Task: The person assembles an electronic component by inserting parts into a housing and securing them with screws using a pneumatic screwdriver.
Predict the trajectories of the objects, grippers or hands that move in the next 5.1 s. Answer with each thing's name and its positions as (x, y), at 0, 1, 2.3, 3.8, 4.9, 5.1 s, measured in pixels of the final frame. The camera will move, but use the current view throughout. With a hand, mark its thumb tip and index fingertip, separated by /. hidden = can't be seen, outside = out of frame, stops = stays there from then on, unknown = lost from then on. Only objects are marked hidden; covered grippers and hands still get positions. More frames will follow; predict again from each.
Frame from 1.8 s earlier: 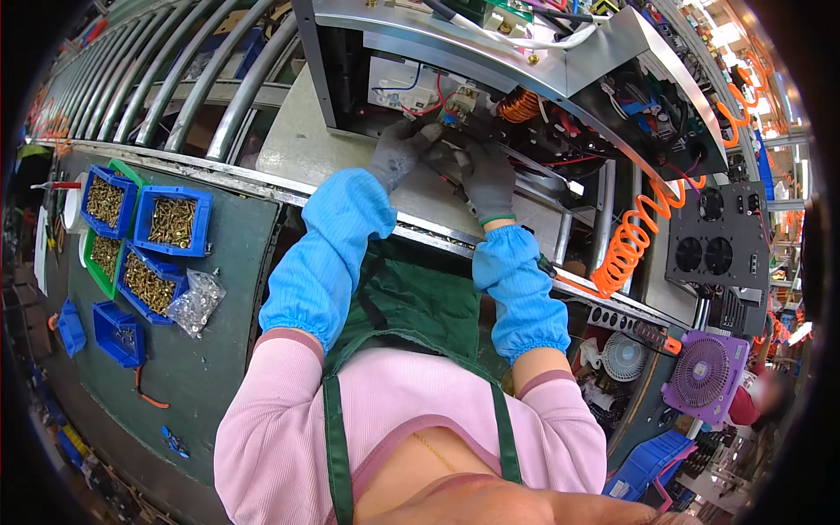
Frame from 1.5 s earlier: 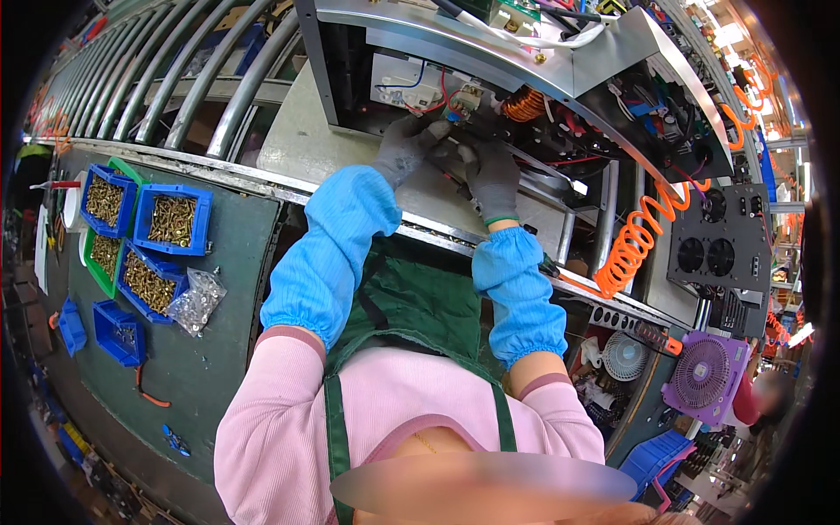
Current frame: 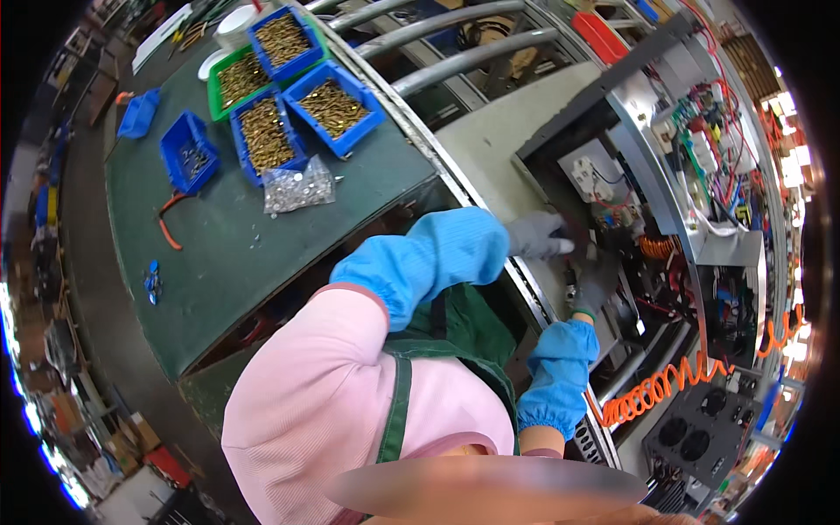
clear plastic bag of silver nuts: (298, 188) (308, 182) (287, 202) stops
left hand: (565, 245)/(559, 231) (313, 188)/(307, 178) (265, 202)/(264, 199) (287, 205)/(286, 199) (291, 193)/(291, 187) (290, 194)/(289, 189)
right hand: (588, 251)/(598, 250) (525, 265)/(529, 258) (346, 209)/(349, 173) (356, 183)/(355, 175) (285, 177)/(277, 160) (297, 158)/(294, 145)

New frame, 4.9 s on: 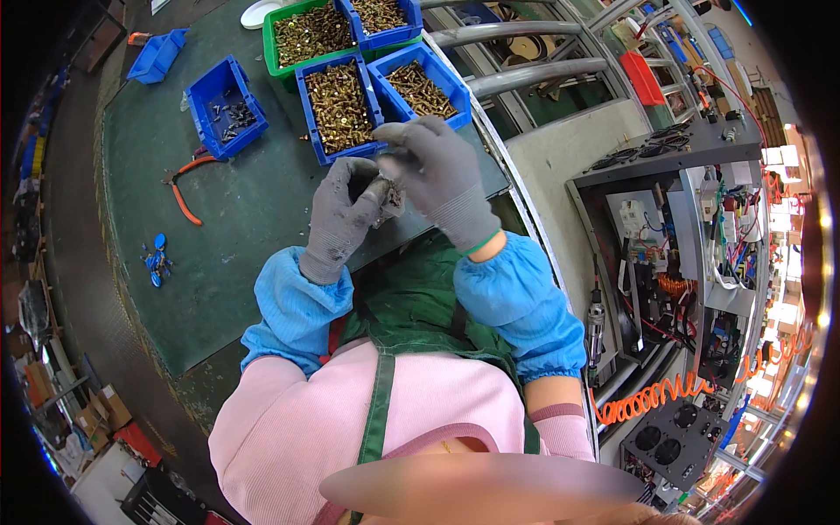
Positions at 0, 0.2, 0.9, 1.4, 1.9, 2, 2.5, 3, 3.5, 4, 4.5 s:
clear plastic bag of silver nuts: (390, 197) (386, 191) (369, 194) (318, 189) (304, 190) (338, 192) (396, 196) (404, 186) (412, 190) (427, 194) (414, 195)
left hand: (378, 181)/(373, 173) (375, 182)/(370, 174) (353, 184)/(351, 176) (287, 183)/(288, 169) (274, 182)/(277, 167) (311, 179)/(313, 165) (384, 184)/(383, 176) (378, 170)/(389, 153) (394, 182)/(391, 165) (422, 195)/(424, 179) (404, 190)/(406, 175)
right hand: (386, 165)/(382, 143) (406, 147)/(403, 131) (390, 178)/(388, 162) (435, 167)/(441, 142) (438, 177)/(439, 160) (443, 177)/(442, 166) (406, 201)/(406, 183) (437, 197)/(423, 184) (444, 190)/(447, 177) (444, 194)/(444, 183) (428, 189)/(429, 178)

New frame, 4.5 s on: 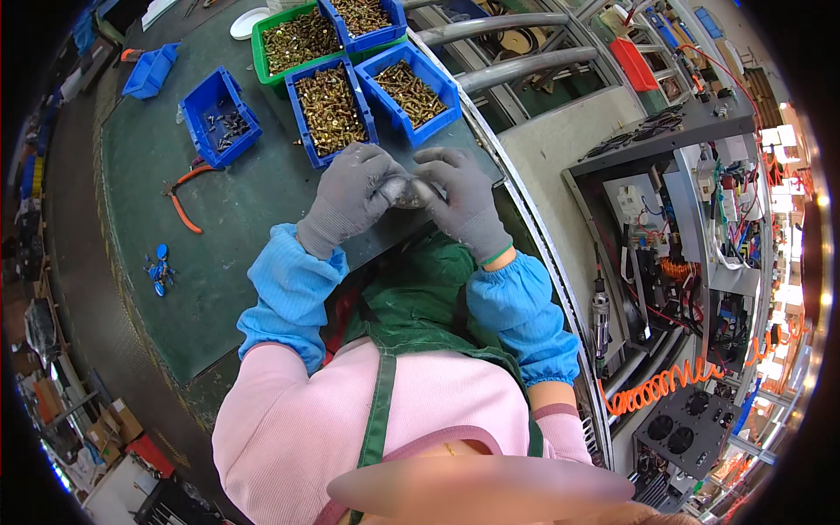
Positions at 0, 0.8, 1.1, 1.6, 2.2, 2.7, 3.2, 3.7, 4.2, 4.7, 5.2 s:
clear plastic bag of silver nuts: (408, 193) (410, 192) (412, 192) (384, 164) stops
small purple sleeve tube: hidden hidden hidden hidden hidden (197, 162) (178, 150) (159, 139) (555, 213) (555, 234) (555, 234)
brass screw: hidden hidden hidden hidden hidden hidden hidden (165, 129) (362, 145) (551, 200) (551, 200)
left hand: (397, 188)/(398, 173) (398, 183)/(395, 171) (405, 181)/(398, 170) (372, 151)/(367, 135) (292, 141)/(288, 129) (293, 157)/(292, 145) (199, 155)/(198, 148) (166, 145)/(161, 146) (542, 211)/(539, 202) (534, 190)/(542, 168) (341, 110)/(335, 83)
right hand: (421, 185)/(422, 175) (429, 183)/(431, 175) (427, 178)/(434, 171) (504, 199)/(506, 197) (552, 222)/(551, 220) (553, 219)/(552, 219) (552, 222)/(554, 220) (549, 222)/(551, 221) (552, 256)/(555, 252) (571, 282)/(574, 280) (571, 283)/(573, 280)

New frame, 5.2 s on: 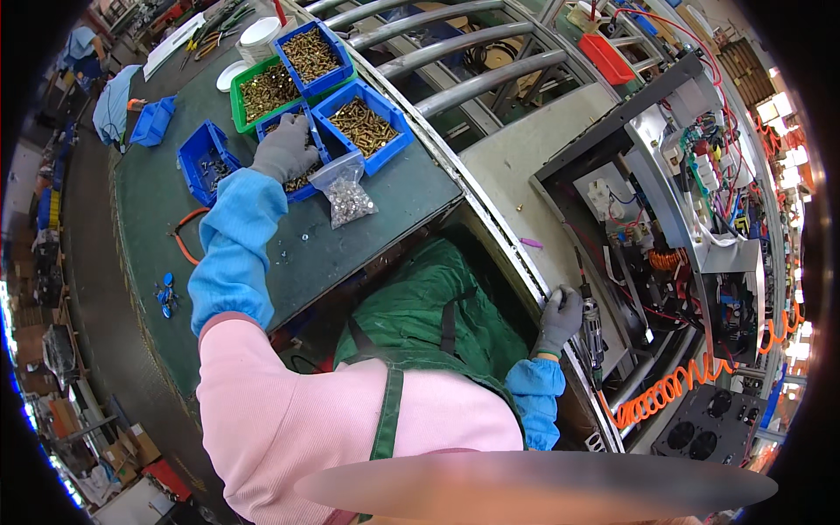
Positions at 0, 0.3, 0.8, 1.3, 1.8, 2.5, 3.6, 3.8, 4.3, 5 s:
left hand: (310, 149)/(303, 125) (299, 141)/(295, 134) (265, 126)/(275, 126) (283, 133)/(285, 125) (289, 124)/(293, 119) (224, 140)/(223, 129) (523, 241)/(525, 236) (527, 248)/(533, 239) (500, 224)/(516, 216) (543, 242)/(544, 232)

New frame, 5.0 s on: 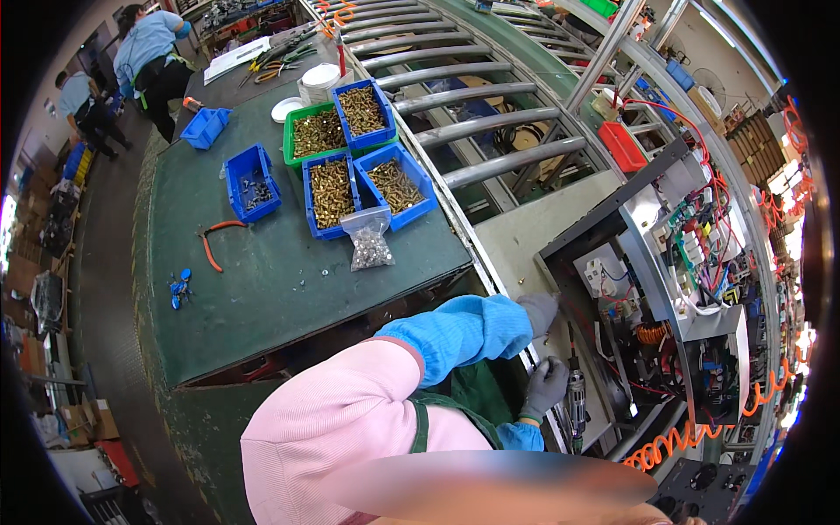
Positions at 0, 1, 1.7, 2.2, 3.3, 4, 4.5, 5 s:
small purple sleeve tube: hidden (538, 313) (534, 312) (533, 342) (498, 315) (530, 313) hidden hidden
brass screw: (521, 281) (521, 281) (521, 281) (521, 281) (521, 281) (545, 308) (557, 306) (569, 304)
left hand: (539, 319)/(542, 310) (536, 323)/(537, 319) (534, 318)/(535, 320) (529, 349)/(528, 344) (489, 307)/(488, 314) (523, 304)/(516, 303) (536, 317)/(537, 311) (550, 304)/(545, 305)

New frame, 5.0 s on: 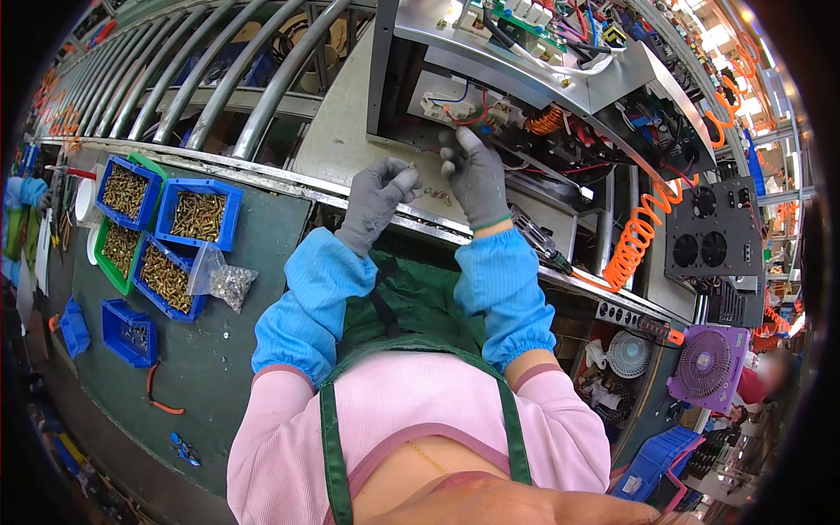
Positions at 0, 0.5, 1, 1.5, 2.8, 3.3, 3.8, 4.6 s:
red wire with terminal: (469, 121) (477, 126) (433, 123) (438, 126) (439, 124) stops
brass screw: (432, 156) (443, 145) (409, 132) hidden hidden hidden hidden hidden
left hand: (413, 172)/(411, 175) (437, 156)/(429, 145) (410, 141)/(403, 135) (408, 150)/(408, 150) (405, 152)/(403, 152) (408, 155)/(407, 154) (409, 148)/(411, 152) (412, 145)/(417, 147)
right hand: (459, 134)/(450, 132) (457, 140)/(457, 141) (437, 143)/(439, 135) (421, 151)/(420, 143) (415, 149)/(419, 143) (412, 147)/(416, 142) (431, 169)/(436, 160) (433, 192)/(438, 182)

